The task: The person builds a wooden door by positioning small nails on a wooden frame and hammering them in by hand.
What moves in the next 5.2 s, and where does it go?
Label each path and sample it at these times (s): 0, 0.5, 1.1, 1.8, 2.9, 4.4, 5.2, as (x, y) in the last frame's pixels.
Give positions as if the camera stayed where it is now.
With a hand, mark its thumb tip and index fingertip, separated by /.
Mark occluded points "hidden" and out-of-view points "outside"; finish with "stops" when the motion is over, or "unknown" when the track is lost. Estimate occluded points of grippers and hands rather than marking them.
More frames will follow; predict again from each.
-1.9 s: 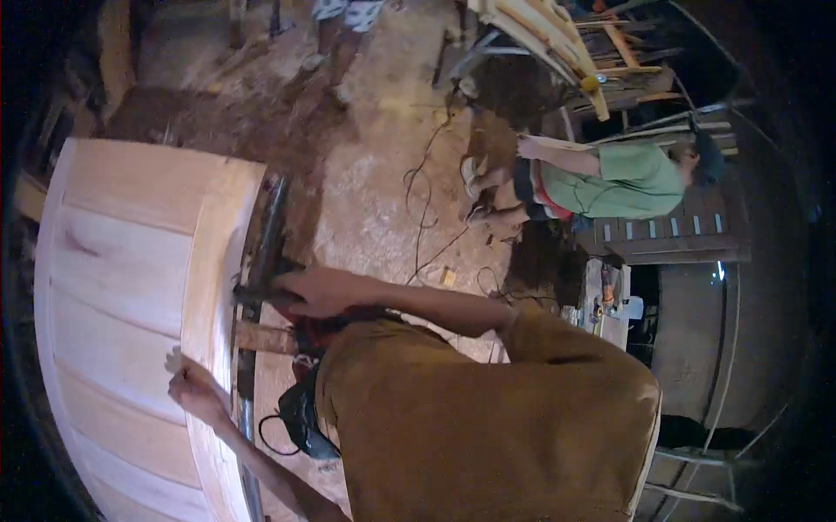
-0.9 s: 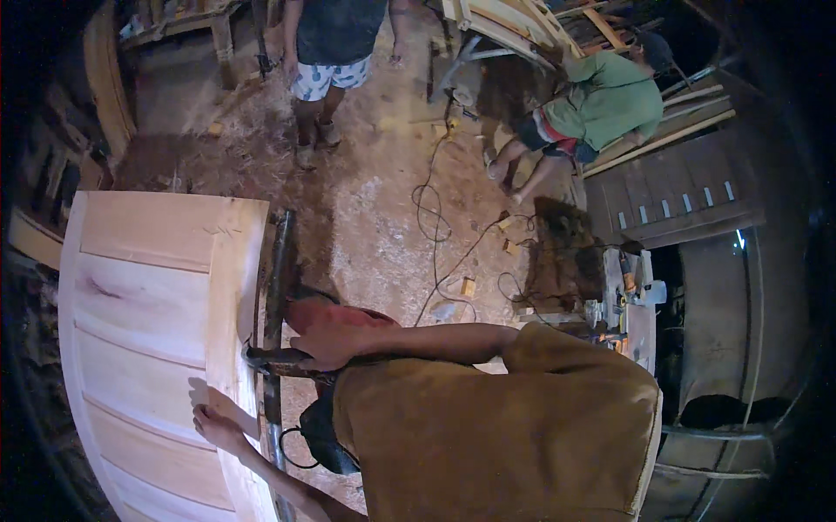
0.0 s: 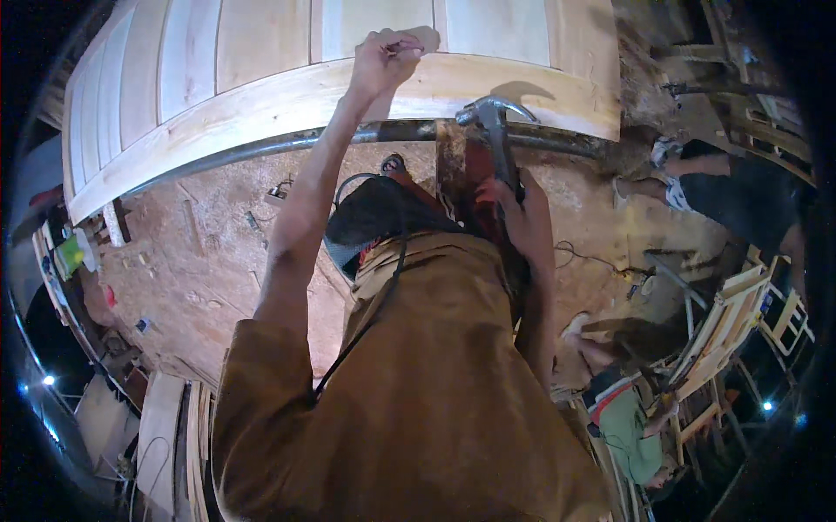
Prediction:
claw hammer with dark wooden handle: (503, 154) (512, 140) (469, 80) (462, 81) (477, 95) (497, 87) (223, 92)
left hand: (419, 48)/(418, 42) (422, 52)/(424, 44) (420, 53)/(413, 36) (397, 27)/(377, 18) (406, 49)/(408, 39) (232, 91)/(228, 89) (230, 95)/(229, 92)
right hand: (498, 181)/(502, 174) (505, 163)/(511, 160) (460, 111)/(481, 104) (454, 104)/(477, 98) (506, 107)/(517, 96) (512, 123)/(520, 104) (256, 100)/(244, 70)

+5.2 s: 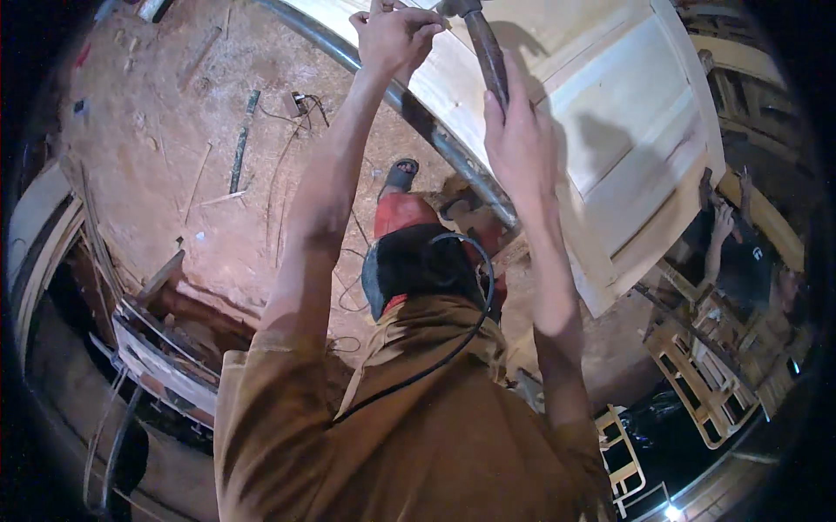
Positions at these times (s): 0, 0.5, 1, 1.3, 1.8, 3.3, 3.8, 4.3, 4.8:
claw hammer with dark wooden handle: (490, 55) (493, 49) (475, 60) (463, 59) (479, 86) (506, 156) (497, 142) (575, 217) (561, 163)
small nail: hidden hidden hidden hidden hidden (510, 144) (464, 57) (509, 89) (511, 92)
left hand: (442, 29)/(439, 23) (438, 18)/(442, 9) (401, 5)/(396, 1) (399, 13)/(392, 1) (399, 9)/outside (515, 156)/(525, 141) (460, 55)/(461, 50) (500, 83)/(502, 74) (505, 85)/(507, 77)
right hand: (491, 94)/(510, 58) (492, 84)/(512, 45) (480, 108)/(500, 70) (466, 98)/(490, 62) (476, 120)/(495, 87) (523, 145)/(528, 142) (494, 167)/(522, 146) (561, 229)/(547, 239) (542, 192)/(545, 196)

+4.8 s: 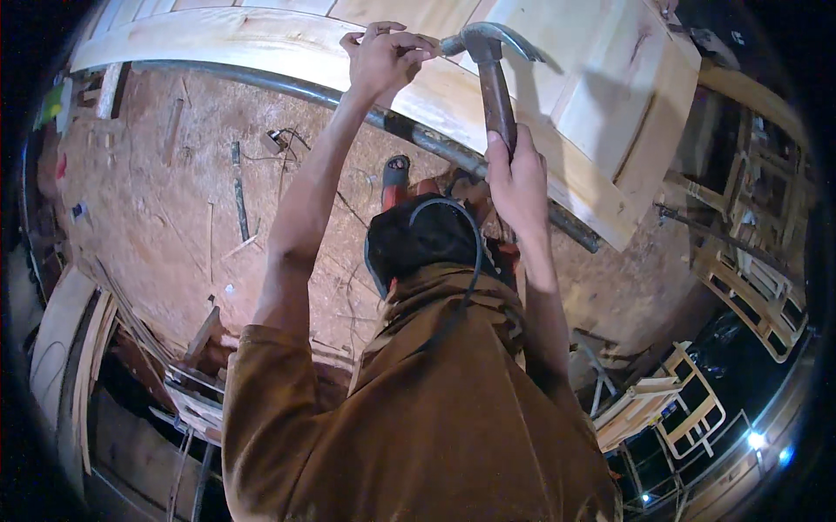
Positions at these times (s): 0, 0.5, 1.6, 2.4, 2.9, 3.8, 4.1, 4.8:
claw hammer with dark wooden handle: (495, 95) (476, 82) (455, 85) (540, 176) stops
left hand: (426, 50)/(426, 42) (429, 52)/(430, 41) (377, 18)/(372, 14) (506, 58)/(506, 46) (604, 198)/(611, 192) (586, 182)/(587, 177) (528, 183)/(527, 173) (210, 90)/(217, 88)
right hand: (492, 132)/(501, 137) (469, 121)/(488, 120) (448, 118)/(469, 119) (582, 202)/(591, 197) (602, 208)/(606, 206) (610, 180)/(611, 174) (596, 174)/(602, 167) (413, 76)/(414, 72)

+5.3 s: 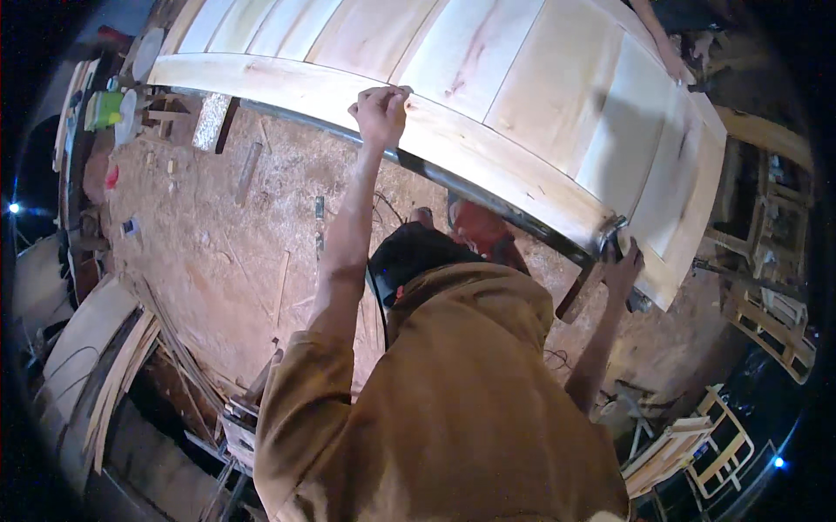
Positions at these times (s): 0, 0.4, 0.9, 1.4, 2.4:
claw hammer with dark wooden handle: (618, 258) (614, 245) (485, 122) (429, 100) (421, 111)
left hand: (402, 94)/(402, 91) (398, 92)/(398, 87) (400, 92)/(400, 88) (400, 93)/(399, 87) (358, 91)/(357, 88)
right hand: (613, 241)/(633, 234) (612, 255)/(621, 253) (493, 151)/(503, 139) (442, 128)/(452, 111) (429, 131)/(443, 121)

